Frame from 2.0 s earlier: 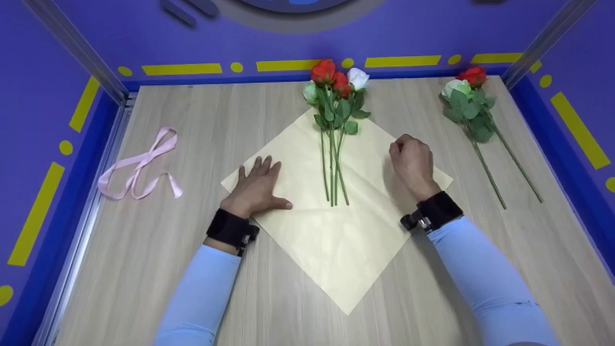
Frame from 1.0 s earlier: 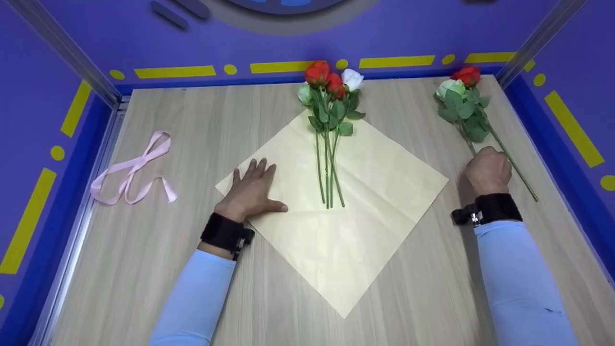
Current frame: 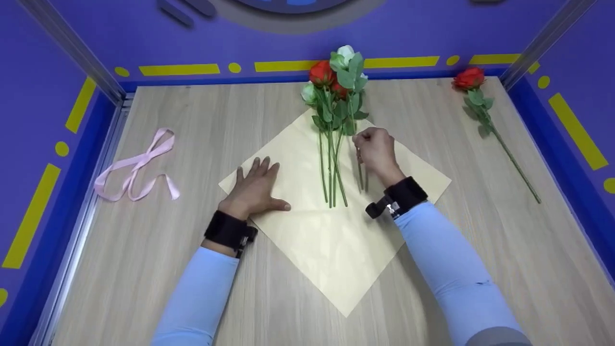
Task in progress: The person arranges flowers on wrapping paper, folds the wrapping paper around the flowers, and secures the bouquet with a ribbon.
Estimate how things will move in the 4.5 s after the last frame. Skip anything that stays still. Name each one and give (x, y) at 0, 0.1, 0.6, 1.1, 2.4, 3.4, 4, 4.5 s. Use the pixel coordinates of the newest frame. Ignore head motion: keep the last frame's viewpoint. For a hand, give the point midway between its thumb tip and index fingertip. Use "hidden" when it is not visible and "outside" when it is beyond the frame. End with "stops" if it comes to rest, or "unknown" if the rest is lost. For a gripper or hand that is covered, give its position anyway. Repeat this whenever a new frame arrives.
pale green-white rose: (354, 106) (351, 109) (340, 121) stops
red rose with long stem: (494, 130) (494, 130) (494, 130) (494, 130) (494, 130) (494, 129) (481, 130) (459, 114)
right hand: (359, 144) (353, 147) (345, 156) (344, 157) (415, 143) (497, 160) (495, 163) (466, 150)

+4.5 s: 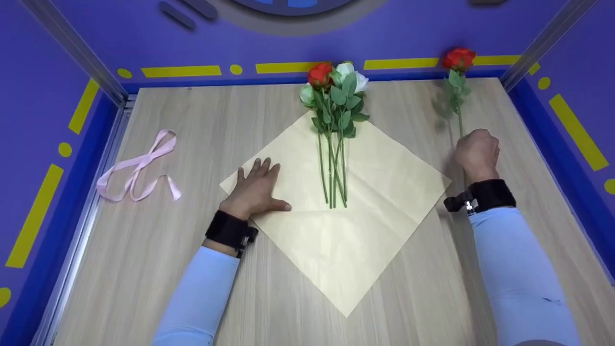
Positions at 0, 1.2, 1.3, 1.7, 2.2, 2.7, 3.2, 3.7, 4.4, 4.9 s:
red rose with long stem: (459, 115) (349, 121) (349, 122) (350, 123) stops
right hand: (467, 151) (352, 157) (351, 158) (352, 158) (352, 156) (353, 155) (354, 156) (359, 155) (376, 176) (379, 212)

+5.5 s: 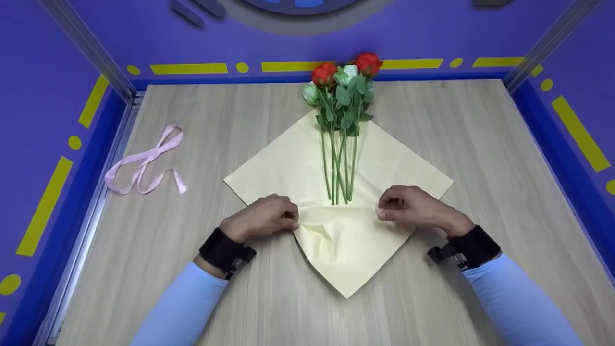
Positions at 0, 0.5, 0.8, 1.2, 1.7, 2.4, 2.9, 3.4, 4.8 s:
cream and green wrapping paper: (339, 196) (340, 178) (340, 177) (339, 170) stops
left hand: (298, 230) (298, 202) (297, 201) (280, 193) (285, 191) (305, 202) (305, 203) (305, 204) (319, 201)
right hand: (382, 217) (400, 213) (403, 197) (403, 188) (412, 198) (407, 190) (316, 230) (351, 226) (351, 207)

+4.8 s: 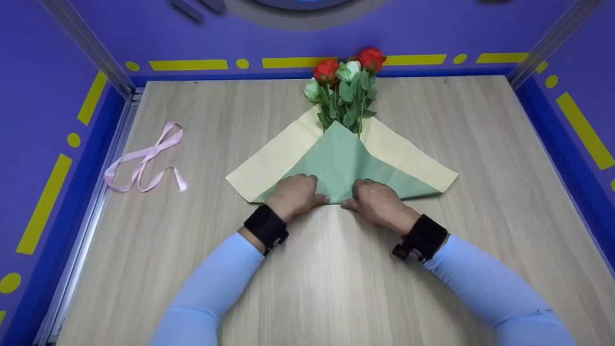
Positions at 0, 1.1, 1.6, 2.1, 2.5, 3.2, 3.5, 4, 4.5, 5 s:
cream and green wrapping paper: (342, 167) (342, 168) (344, 168) (344, 167) (345, 165) (341, 165) (342, 165) (349, 162) (362, 162) (369, 159)
left hand: (321, 199) (248, 204) (251, 179) (264, 169) (279, 161) (297, 186) (293, 190) (313, 184) (322, 168) (350, 165)
right hand: (354, 205) (355, 203) (353, 202) (335, 196) (334, 195) (333, 196) (336, 201) (336, 204) (336, 204) (343, 203)

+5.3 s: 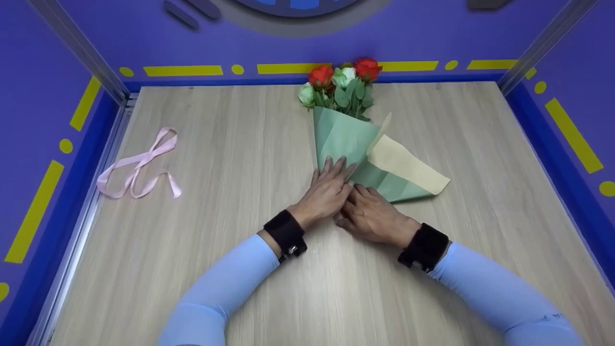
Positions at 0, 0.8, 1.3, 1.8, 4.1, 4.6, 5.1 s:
right hand: (341, 211) (345, 213) (349, 217) (354, 228) (372, 175) (350, 194) (343, 199)

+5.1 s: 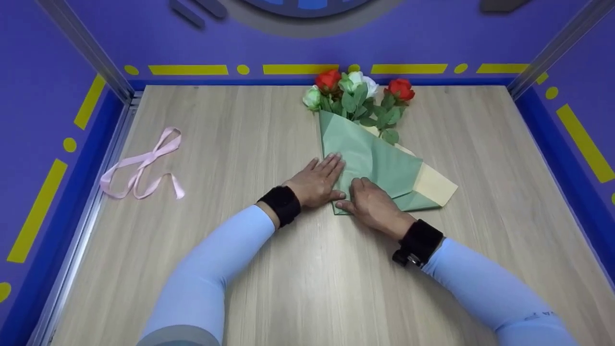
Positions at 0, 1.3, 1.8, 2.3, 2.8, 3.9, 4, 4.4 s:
left hand: (346, 181) (341, 164) (343, 150) (343, 147) (343, 157) (321, 131) (328, 135) (345, 159)

